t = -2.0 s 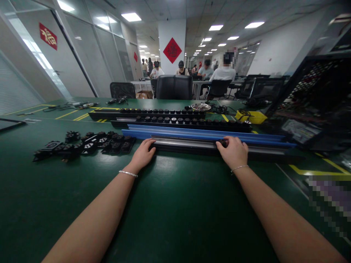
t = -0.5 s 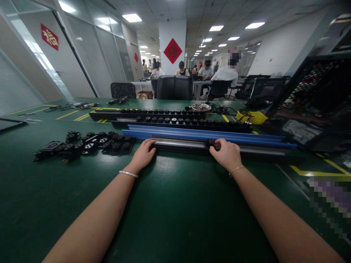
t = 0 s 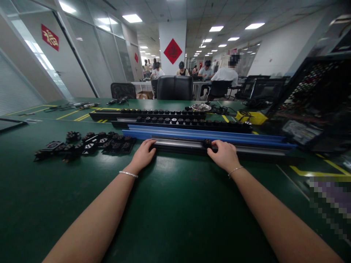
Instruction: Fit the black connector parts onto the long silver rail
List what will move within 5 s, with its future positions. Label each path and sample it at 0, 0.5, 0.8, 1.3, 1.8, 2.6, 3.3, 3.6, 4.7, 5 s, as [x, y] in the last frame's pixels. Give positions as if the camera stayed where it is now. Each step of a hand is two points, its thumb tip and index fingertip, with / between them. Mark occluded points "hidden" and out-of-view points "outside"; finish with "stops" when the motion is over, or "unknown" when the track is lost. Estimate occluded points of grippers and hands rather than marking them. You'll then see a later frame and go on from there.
black socket connector: [207, 144] [202, 143] [199, 142] [197, 142] [194, 142] [186, 141] [179, 140] [176, 140] [159, 139] [155, 139]
left hand: [154, 148]/[156, 142] [154, 148]/[156, 142] [154, 148]/[156, 142] [154, 148]/[156, 142] [155, 148]/[157, 142] [154, 148]/[156, 142] [154, 148]/[156, 142] [154, 147]/[156, 140] [150, 149]/[152, 148] [148, 148]/[151, 145]
right hand: [209, 148]/[211, 146] [206, 150]/[206, 145] [204, 151]/[203, 146] [202, 153]/[201, 145] [199, 155]/[197, 144] [190, 155]/[190, 145] unknown

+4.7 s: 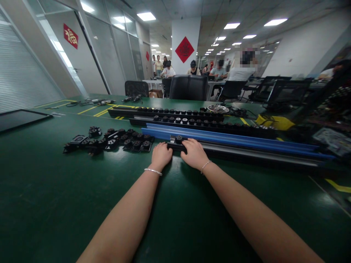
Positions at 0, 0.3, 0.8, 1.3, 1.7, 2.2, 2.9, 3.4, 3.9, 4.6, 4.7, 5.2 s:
black socket connector: [179, 140] [175, 139] [169, 139] [160, 138] [156, 138] [161, 141] [163, 143] [163, 143] [162, 144] hidden hidden hidden
long black and silver rail with sockets: [199, 123] [199, 123] [199, 123] [199, 123] [199, 123] [199, 123] [203, 127] [202, 126] [216, 119] [253, 158] [252, 166] [239, 178]
left hand: [169, 148]/[170, 148] [167, 147]/[169, 145] [164, 143]/[164, 137] [161, 139]/[158, 135] [157, 140]/[153, 136] [162, 144]/[159, 138] [164, 145]/[164, 139] [163, 145]/[164, 139] [163, 143]/[164, 138] [175, 162]/[181, 145] [172, 170]/[179, 151] [172, 182]/[179, 165]
right hand: [182, 152]/[181, 143] [179, 151]/[177, 142] [173, 150]/[172, 142] [163, 149]/[161, 144] [160, 148]/[157, 146] [204, 127]/[203, 128] [204, 132]/[203, 123] [203, 131]/[202, 122] [215, 125]/[215, 112] [259, 172]/[247, 145] [261, 182]/[247, 154] [251, 194]/[239, 169]

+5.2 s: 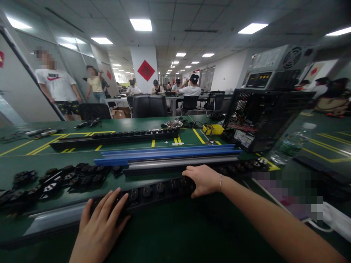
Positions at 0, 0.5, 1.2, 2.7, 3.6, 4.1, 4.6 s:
long black and silver rail with sockets: [188, 186] [183, 173] [184, 163] [176, 166] stops
black socket connector: hidden hidden [126, 167] [130, 167] [127, 167] [123, 167] [118, 167]
left hand: [123, 214]/[128, 194] [129, 191]/[133, 178] [140, 175]/[142, 164] [133, 167]/[129, 163] [129, 167]/[127, 163] [126, 167]/[123, 163] [121, 168]/[118, 164]
right hand: [193, 199]/[185, 179] [187, 186]/[181, 169] [189, 172]/[182, 159] [168, 171]/[166, 162] [171, 170]/[169, 162] stops

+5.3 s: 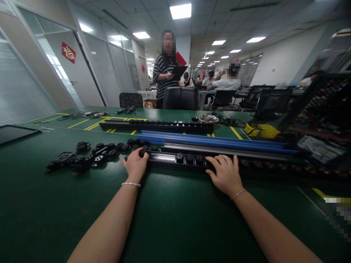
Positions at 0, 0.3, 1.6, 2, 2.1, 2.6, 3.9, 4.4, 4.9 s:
black socket connector: [143, 153] [139, 152] [127, 151] [124, 151] [123, 151] [116, 152] hidden hidden hidden
left hand: [145, 153]/[143, 149] [142, 153]/[139, 148] [130, 151]/[126, 147] [128, 151]/[125, 147] [128, 151]/[124, 147] [121, 152]/[117, 150] [183, 159]/[181, 151] [180, 159]/[178, 152] [176, 158]/[176, 151]

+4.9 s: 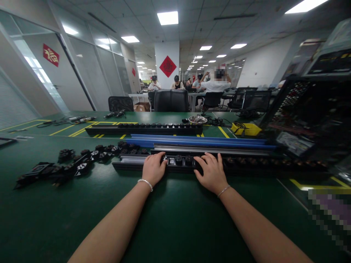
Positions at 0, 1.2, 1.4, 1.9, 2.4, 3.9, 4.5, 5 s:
black socket connector: [165, 159] [161, 159] [160, 159] [159, 158] [157, 157] [141, 155] [132, 156] [125, 156]
left hand: [165, 160]/[165, 153] [161, 159]/[160, 153] [160, 159]/[160, 153] [160, 159]/[160, 153] [156, 158]/[156, 152] [144, 156]/[139, 152] [137, 156]/[131, 154] [128, 156]/[125, 154]

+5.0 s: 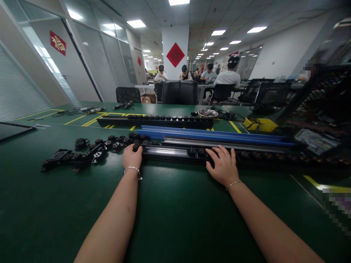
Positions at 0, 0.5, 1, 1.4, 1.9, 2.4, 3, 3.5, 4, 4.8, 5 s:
black socket connector: [136, 147] [134, 145] [126, 146] [126, 147] [127, 147] [125, 146] [118, 149] hidden hidden hidden hidden
black socket connector: [192, 151] [192, 151] [192, 151] [192, 151] [192, 151] [192, 151] [192, 151] [192, 151] [192, 151] [184, 151] [183, 151]
left hand: [140, 146]/[136, 144] [137, 146]/[132, 144] [132, 146]/[127, 143] [131, 146]/[125, 144] [133, 146]/[128, 144] [130, 145]/[126, 143] [125, 150]/[120, 148] [149, 139]/[146, 132] [195, 154]/[192, 148] [186, 153]/[184, 147] [186, 153]/[183, 147]

